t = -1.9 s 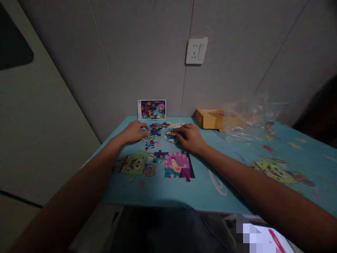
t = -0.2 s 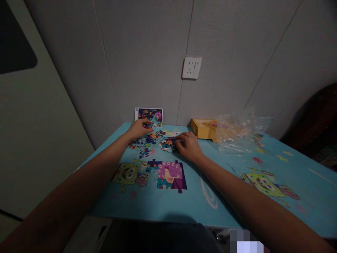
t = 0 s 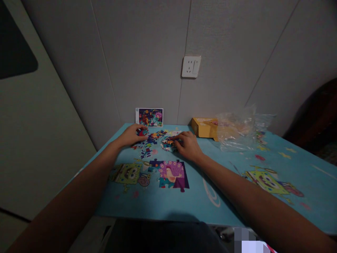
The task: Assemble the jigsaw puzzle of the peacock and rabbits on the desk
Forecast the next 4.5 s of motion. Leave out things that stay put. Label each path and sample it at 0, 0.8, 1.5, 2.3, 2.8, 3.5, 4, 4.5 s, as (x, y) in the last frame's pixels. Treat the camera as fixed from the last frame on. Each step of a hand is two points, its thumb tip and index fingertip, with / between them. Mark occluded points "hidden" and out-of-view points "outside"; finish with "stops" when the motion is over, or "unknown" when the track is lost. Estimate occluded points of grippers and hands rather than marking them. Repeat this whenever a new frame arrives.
dark blue puzzle piece with yellow streak: hidden hidden (166, 141) (169, 148) (167, 154) (166, 157) stops
red and dark blue puzzle piece: (142, 131) (149, 145) hidden hidden hidden hidden hidden hidden
left hand: (148, 137)/(148, 128) (150, 139)/(147, 139) (163, 137)/(164, 133) (161, 157)/(161, 155) (159, 167)/(159, 162) (162, 169)/(158, 165) (165, 164)/(154, 164) (162, 163)/(155, 163)
right hand: (175, 140)/(173, 140) (174, 141)/(171, 140) (171, 141)/(169, 140) (172, 145)/(169, 142) (170, 152)/(164, 149) (167, 157)/(164, 151) (167, 160)/(165, 158) (167, 162)/(168, 162)

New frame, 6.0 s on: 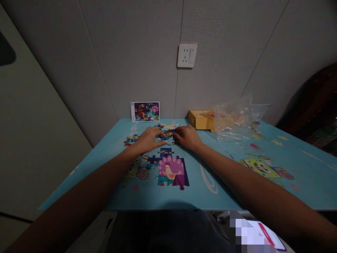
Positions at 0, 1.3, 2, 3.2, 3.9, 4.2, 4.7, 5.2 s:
left hand: (167, 143)/(164, 137) (165, 140)/(165, 129) (158, 136)/(160, 135) (161, 136)/(165, 133) (160, 139)/(163, 124) (162, 138)/(166, 136) (156, 131)/(158, 126) (156, 132)/(158, 127)
right hand: (173, 134)/(174, 132) (176, 139)/(176, 135) (179, 131)/(182, 129) (168, 135)/(165, 135) (176, 136)/(177, 131) (168, 142)/(167, 130) (171, 140)/(172, 137) (171, 141)/(173, 138)

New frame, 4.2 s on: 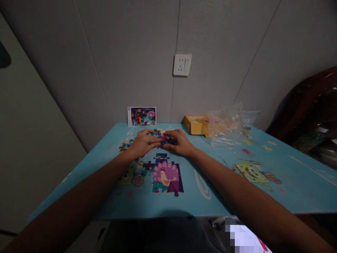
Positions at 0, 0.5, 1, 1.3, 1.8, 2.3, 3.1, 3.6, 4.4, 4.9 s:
left hand: (158, 143)/(162, 141) (153, 136)/(155, 131) (152, 136)/(154, 132) (153, 137)/(154, 132) (152, 138)/(155, 133) (151, 137)/(154, 133) (144, 139)/(153, 129) (147, 139)/(155, 131) (151, 140)/(155, 133) (156, 136)/(158, 135)
right hand: (164, 147)/(163, 135) (167, 145)/(168, 142) (167, 146)/(169, 143) (167, 146)/(169, 143) (167, 146)/(168, 144) (169, 149)/(165, 139) (172, 145)/(172, 137) (172, 145)/(170, 140) (170, 148)/(169, 140) (171, 145)/(170, 136)

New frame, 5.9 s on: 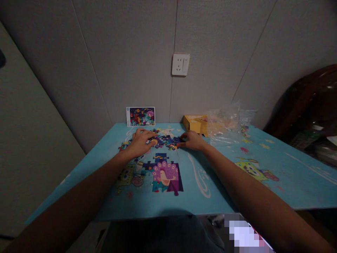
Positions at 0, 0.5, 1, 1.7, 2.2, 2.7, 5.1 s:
left hand: (156, 141)/(157, 136) (162, 144)/(166, 138) (156, 142)/(165, 142) (153, 139)/(162, 139) (152, 140)/(160, 141) (152, 140)/(160, 142) (140, 139)/(150, 137)
right hand: (177, 145)/(181, 139) (168, 141)/(171, 142) (179, 141)/(182, 138) (179, 142)/(180, 139) (180, 143)/(180, 140) (180, 143)/(181, 140) (160, 192)/(161, 201)

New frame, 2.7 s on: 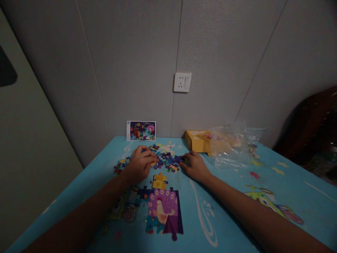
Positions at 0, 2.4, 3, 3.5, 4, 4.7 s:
dark purple puzzle piece: (178, 160) (178, 160) (178, 160) (184, 155) (168, 160) (167, 167)
left hand: (150, 160)/(159, 162) (138, 157)/(149, 155) (147, 159)/(155, 160) (154, 160)/(161, 158) (165, 175)/(165, 156) (161, 172)/(169, 158)
right hand: (181, 162)/(182, 158) (153, 238)/(154, 251) (182, 158)/(183, 155) (183, 157)/(188, 157) (173, 157)/(172, 163) (166, 166)/(167, 170)

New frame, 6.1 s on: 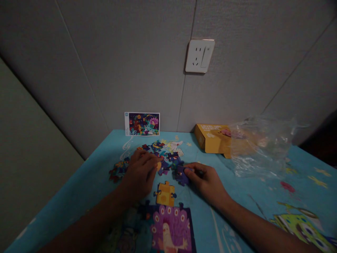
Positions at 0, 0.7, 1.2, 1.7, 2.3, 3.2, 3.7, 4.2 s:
yellow puzzle piece: (165, 194) (169, 190) (191, 162) hidden hidden hidden hidden hidden
dark purple puzzle piece: (182, 175) (181, 165) hidden hidden hidden hidden hidden hidden
left hand: (155, 165)/(163, 160) (169, 206)/(170, 181) (154, 173)/(157, 158) (152, 168)/(156, 159) (150, 174)/(152, 151) (147, 170)/(149, 159) (150, 172)/(151, 152) (148, 169)/(150, 154)
right hand: (184, 168)/(181, 171) (169, 197)/(168, 181) (190, 163)/(192, 166) (185, 170)/(184, 163) (165, 165)/(164, 157) (157, 170)/(154, 164) (160, 171)/(155, 161) (169, 165)/(165, 161)

